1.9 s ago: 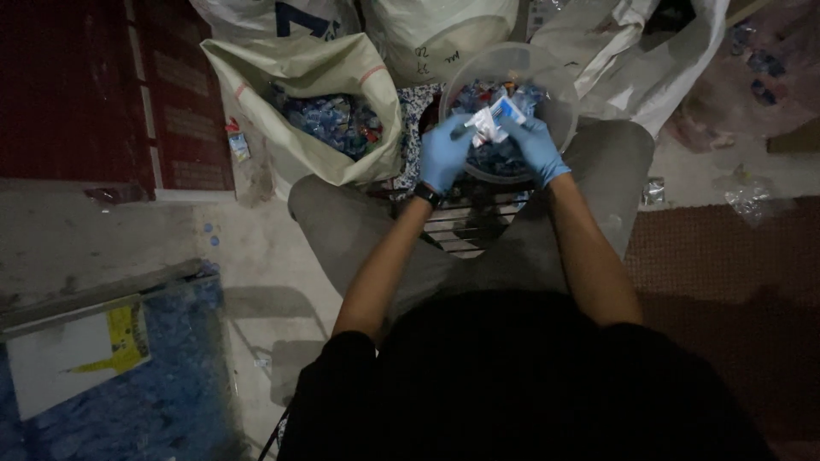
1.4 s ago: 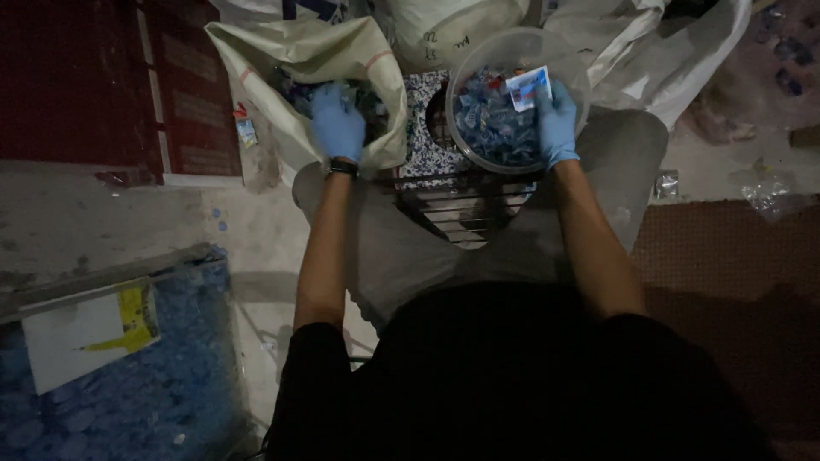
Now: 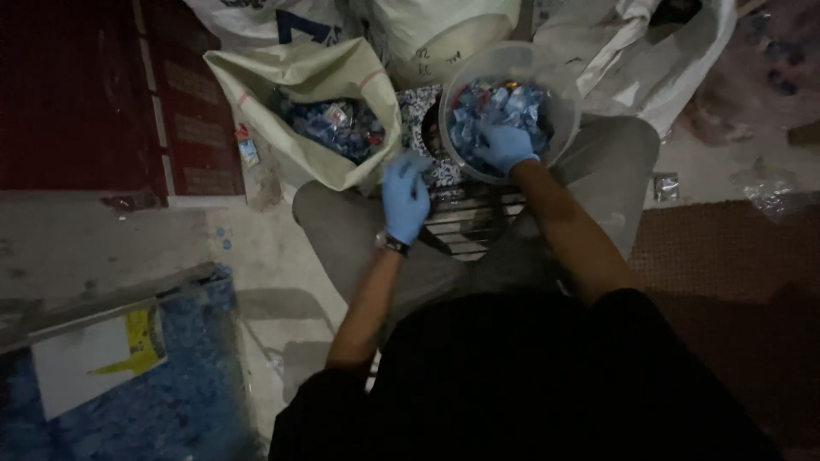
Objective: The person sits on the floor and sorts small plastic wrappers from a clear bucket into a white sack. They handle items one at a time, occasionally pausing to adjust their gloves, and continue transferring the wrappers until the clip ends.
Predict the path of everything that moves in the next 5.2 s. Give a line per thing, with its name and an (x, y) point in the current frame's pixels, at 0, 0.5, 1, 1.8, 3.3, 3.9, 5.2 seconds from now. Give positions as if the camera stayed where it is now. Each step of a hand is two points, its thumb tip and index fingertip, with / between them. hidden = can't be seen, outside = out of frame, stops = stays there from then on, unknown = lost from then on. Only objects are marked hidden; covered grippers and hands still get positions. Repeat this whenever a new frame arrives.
blue and white printed sachet: (376, 117) (322, 120) stops
white and orange wrapper: hidden hidden (470, 132) (436, 154) (350, 110) stops
dark blue and white wrapper: hidden hidden hidden hidden (523, 82) hidden (502, 96)
left hand: (418, 177)/(433, 161) (428, 179)/(446, 164) (440, 174)/(445, 153) (413, 157)/(408, 154) (450, 180)/(453, 180) (449, 181)/(453, 178) (450, 171)/(453, 172)
right hand: (477, 150)/(483, 135) (482, 140)/(489, 129) (487, 136)/(487, 124) (503, 131)/(507, 123) (473, 142)/(485, 142) (518, 120)/(522, 90) (501, 101)/(504, 93)

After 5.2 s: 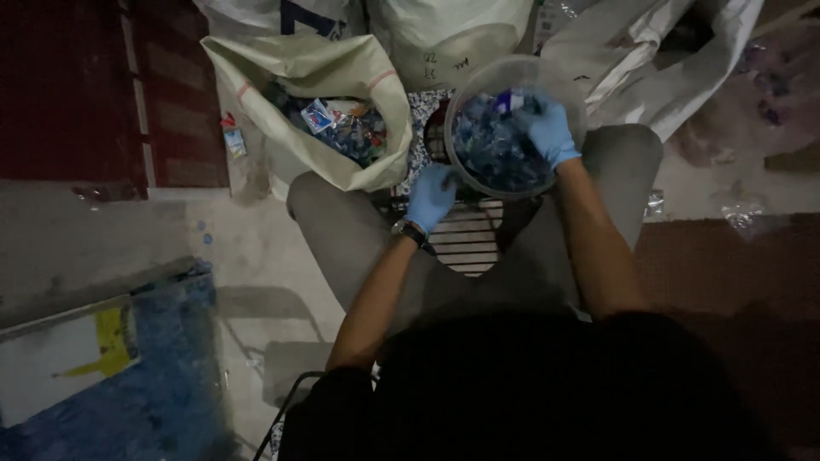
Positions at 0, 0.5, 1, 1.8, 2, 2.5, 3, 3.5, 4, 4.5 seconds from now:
dark blue and white wrapper: (511, 101) (477, 172) (471, 169) (474, 169) (471, 165) (474, 165) (458, 154) (471, 167) (503, 151) (483, 141)
left hand: (453, 177)/(456, 177) (472, 167)/(467, 155) (472, 167)/(462, 156) (464, 158)/(462, 150) (467, 163)/(464, 154) (472, 163)/(468, 155) (436, 144)/(432, 141) (461, 164)/(463, 136) (419, 151)/(427, 145) (424, 144)/(407, 110)
right hand: (510, 106)/(513, 98) (484, 165)/(486, 149) (472, 170)/(482, 176) (490, 167)/(476, 167) (489, 151)/(479, 141) (472, 171)/(472, 161) (484, 162)/(482, 150) (485, 160)/(479, 152) (520, 140)/(514, 131) (505, 148)/(504, 139)

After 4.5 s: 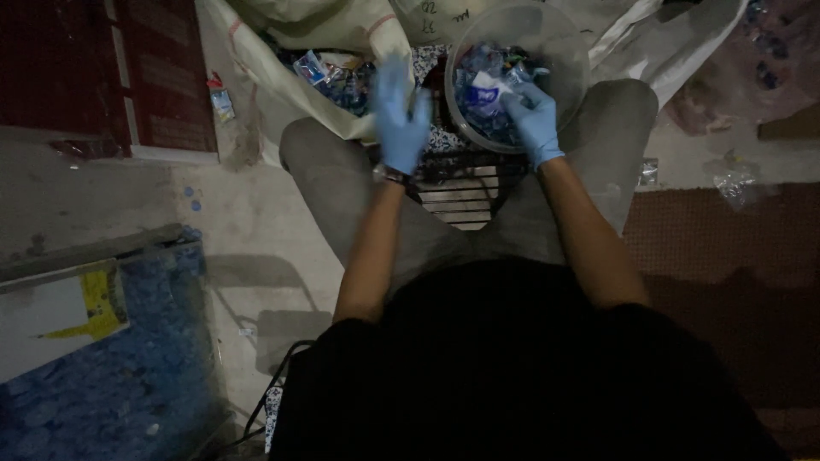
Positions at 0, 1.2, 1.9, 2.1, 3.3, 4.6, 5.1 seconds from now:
dark blue and white wrapper: (484, 92) (466, 114) (465, 116) (464, 115) (468, 117) (472, 117) (465, 119)
left hand: (424, 93)/(406, 53) (462, 109)/(458, 104) (450, 118)/(456, 106) (449, 123)/(453, 112) (456, 118)/(453, 119) (456, 110)/(462, 103) (462, 118)/(458, 109)
right hand: (507, 100)/(506, 91) (480, 103)/(476, 104) (486, 102)/(480, 104) (489, 111)/(487, 103) (487, 118)/(485, 105) (487, 113)/(476, 103) (469, 120)/(468, 110)

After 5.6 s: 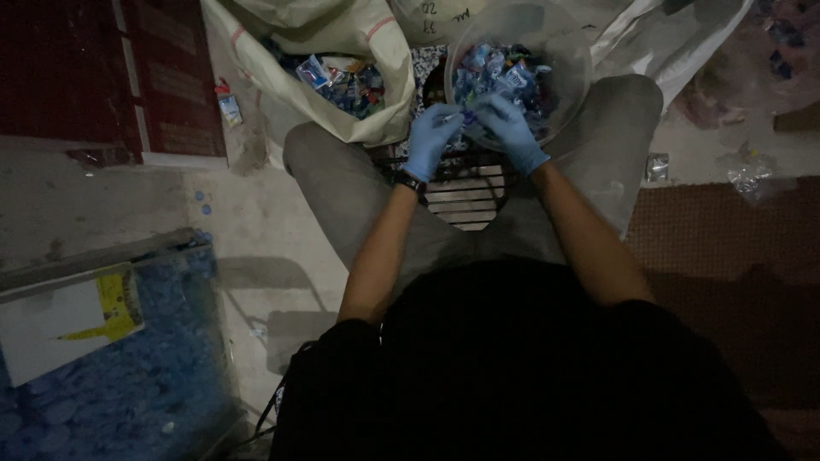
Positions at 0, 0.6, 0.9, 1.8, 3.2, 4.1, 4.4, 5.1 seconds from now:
dark blue and white wrapper: (468, 118) (473, 118) (469, 115) (370, 81) (351, 95) stops
left hand: (462, 117)/(459, 110) (467, 122)/(464, 113) (459, 117)/(461, 111) (389, 108)/(389, 83) (454, 118)/(455, 88) (340, 103)/(320, 66) (381, 119)/(383, 98) (382, 115)/(387, 95)
right hand: (477, 114)/(471, 106) (479, 116)/(479, 113) (470, 114)/(473, 109) (543, 63)/(541, 82) (517, 86)/(511, 78) (556, 65)/(557, 50) (505, 110)/(510, 84) (481, 51)/(494, 21)

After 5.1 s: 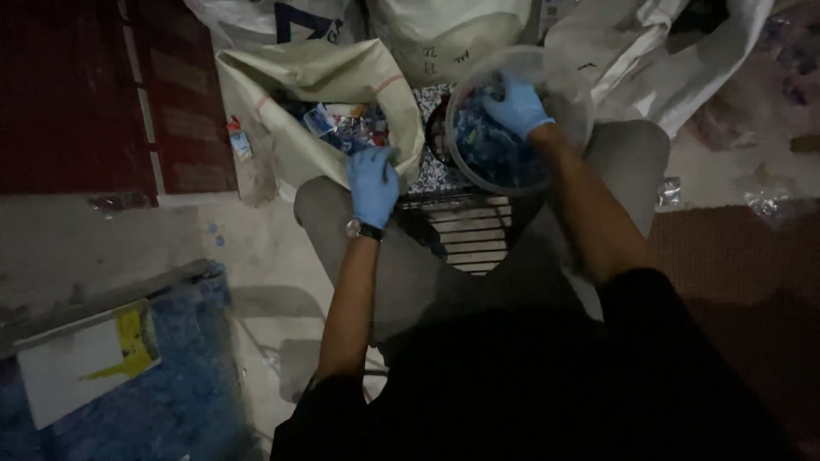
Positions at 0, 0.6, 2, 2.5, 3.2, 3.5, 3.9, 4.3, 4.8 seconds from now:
orange foil wrapper: hidden hidden hidden (521, 113) (517, 113) (518, 112) (513, 130) (516, 125) (525, 126)
left hand: (389, 168)/(394, 150) (388, 171)/(392, 155) (386, 168)/(395, 159) (383, 169)/(392, 160) (383, 174)/(391, 162) (383, 172)/(390, 156) (455, 154)/(454, 126) (519, 142)/(494, 114) (489, 133)/(470, 105)
right hand: (484, 101)/(496, 72) (487, 95)/(506, 91) (541, 134)/(532, 126) (558, 119)/(557, 107) (520, 122)/(525, 108) (539, 107)/(540, 103) (548, 111)/(552, 108) (535, 119)/(536, 111) (558, 115)/(558, 104)

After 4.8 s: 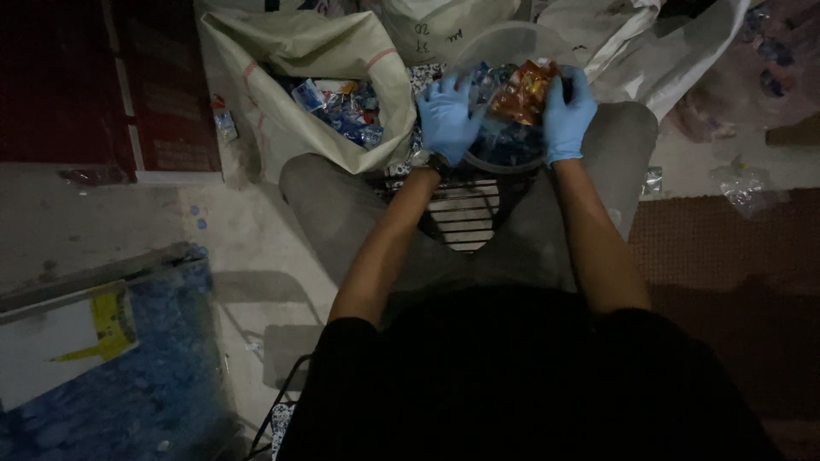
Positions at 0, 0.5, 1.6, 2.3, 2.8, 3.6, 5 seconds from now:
orange foil wrapper: (523, 93) (524, 96) (519, 110) (517, 115) (517, 115) (514, 110) (517, 108)
left hand: (486, 102)/(467, 74) (489, 105)/(478, 68) (495, 106)/(493, 71) (486, 122)/(487, 88) (482, 129)/(483, 93) (480, 124)/(480, 94) (479, 117)/(481, 88)
right hand: (556, 83)/(556, 71) (558, 82)/(556, 71) (538, 87)/(538, 77) (536, 91)/(534, 80) (534, 95)/(533, 85) (534, 90)/(534, 77) (536, 84)/(537, 69)

